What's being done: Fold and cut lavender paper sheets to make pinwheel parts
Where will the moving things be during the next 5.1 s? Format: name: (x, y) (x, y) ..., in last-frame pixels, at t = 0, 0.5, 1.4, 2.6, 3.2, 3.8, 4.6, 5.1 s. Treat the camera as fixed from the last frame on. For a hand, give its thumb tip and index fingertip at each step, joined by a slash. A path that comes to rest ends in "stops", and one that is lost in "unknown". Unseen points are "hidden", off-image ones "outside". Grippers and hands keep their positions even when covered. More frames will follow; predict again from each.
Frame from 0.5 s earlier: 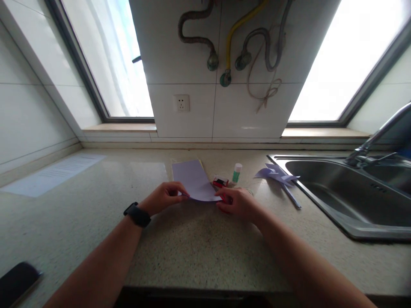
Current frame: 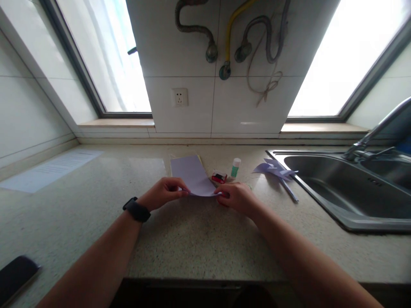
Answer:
lavender square paper sheet: (202, 187) (198, 188) (205, 192) (213, 189) (214, 187) (214, 170) (197, 166) (202, 170)
left hand: (188, 193)/(189, 194) (182, 182)/(183, 186) (185, 183)/(186, 177) (171, 172)/(172, 173) (169, 173)/(170, 174) (189, 179)/(193, 189) (189, 178)/(187, 184) (192, 181)/(189, 189)
right hand: (220, 198)/(215, 194) (223, 191)/(221, 188) (226, 184)/(226, 171) (232, 178)/(231, 173) (232, 178)/(232, 172) (235, 174)/(239, 170) (227, 196)/(230, 197) (240, 170)/(227, 176)

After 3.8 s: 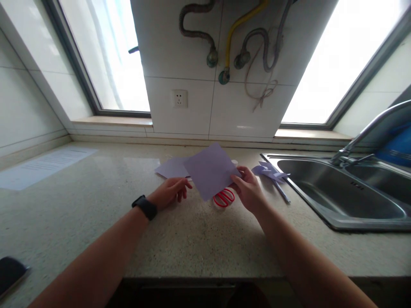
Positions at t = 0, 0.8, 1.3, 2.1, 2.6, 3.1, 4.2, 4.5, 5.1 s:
lavender square paper sheet: (211, 171) (195, 166) (200, 170) (219, 197) (205, 204) (203, 197) (203, 199) (203, 199) (202, 203)
left hand: (188, 179)/(190, 189) (188, 178)/(185, 184) (191, 180)/(187, 188) (206, 201)/(205, 207) (201, 202)/(202, 208) (201, 199)/(206, 191) (202, 204)/(208, 201) (202, 205)/(208, 202) (199, 196)/(201, 195)
right hand: (232, 175)/(235, 172) (224, 196)/(227, 197) (237, 171)/(224, 176) (227, 181)/(222, 184) (215, 197)/(200, 181) (199, 180)/(205, 176) (205, 184)/(204, 184) (205, 185)/(205, 185) (202, 188)/(201, 185)

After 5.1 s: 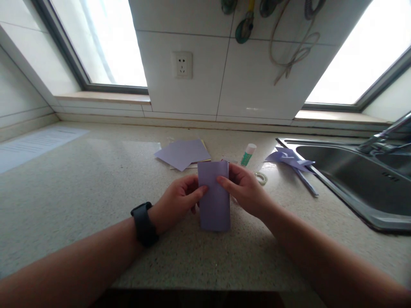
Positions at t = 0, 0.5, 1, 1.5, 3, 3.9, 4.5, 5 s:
lavender square paper sheet: (214, 196) (215, 196) (214, 197) (215, 202) (210, 184) stops
left hand: (210, 188)/(211, 186) (209, 190)/(212, 185) (209, 190)/(212, 187) (211, 193)/(213, 191) (205, 178)/(205, 182) (204, 178)/(203, 183) (204, 177)/(202, 184) (205, 178)/(204, 181)
right hand: (215, 178)/(213, 173) (216, 179)/(213, 174) (216, 179)/(213, 174) (227, 168)/(228, 179) (213, 181)/(211, 186) stops

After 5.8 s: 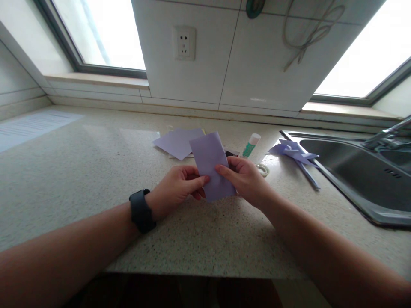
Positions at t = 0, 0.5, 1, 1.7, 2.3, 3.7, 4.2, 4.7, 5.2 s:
lavender square paper sheet: (213, 167) (213, 168) (205, 160) (207, 181) (219, 200) (219, 192) (219, 194) (219, 193) (214, 184)
left hand: (212, 179)/(213, 182) (212, 177)/(213, 183) (207, 171)/(205, 177) (175, 153)/(176, 181) (206, 212)/(219, 198) (205, 203)/(211, 193) (206, 213)/(212, 197) (206, 210)/(216, 189) (201, 193)/(211, 181)
right hand: (214, 167)/(215, 173) (214, 166)/(216, 173) (220, 163)/(224, 174) (223, 181)/(230, 187) (229, 191)/(229, 189) (230, 198)/(222, 187) (230, 205)/(219, 185) (228, 206)/(217, 181) (228, 187)/(219, 172)

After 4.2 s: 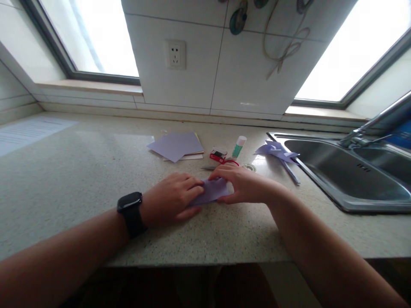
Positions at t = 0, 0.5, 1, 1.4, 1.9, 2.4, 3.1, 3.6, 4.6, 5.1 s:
lavender square paper sheet: (211, 192) (210, 191) (205, 183) (206, 181) (206, 180) (206, 179) (206, 179) (207, 180) (207, 179) (208, 176)
left hand: (199, 209)/(204, 195) (198, 206)/(208, 187) (194, 191)/(203, 180) (199, 180)/(202, 173) (197, 178)/(200, 167) (198, 179)/(201, 166) (197, 179)/(200, 166) (198, 178)/(199, 166) (194, 175)/(193, 169) (194, 174)/(192, 167)
right hand: (220, 201)/(211, 183) (218, 202)/(209, 180) (218, 185)/(210, 172) (220, 169)/(216, 161) (221, 169)/(217, 161) (221, 169)/(218, 160) (223, 165)/(223, 159) (223, 165)/(222, 159) (222, 166)/(223, 159) (224, 163)/(224, 156)

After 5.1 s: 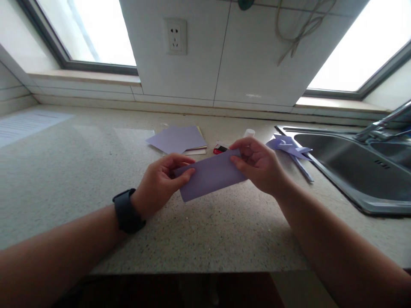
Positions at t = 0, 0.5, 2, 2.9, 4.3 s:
lavender square paper sheet: (212, 175) (216, 170) (218, 171) (221, 179) (211, 185)
left hand: (196, 172)/(194, 164) (193, 169)/(190, 162) (191, 167)/(189, 165) (198, 177)/(201, 171) (202, 177)/(204, 175)
right hand: (230, 160)/(231, 152) (236, 153)/(237, 147) (236, 154)/(238, 148) (236, 160)/(234, 153) (225, 163)/(231, 170)

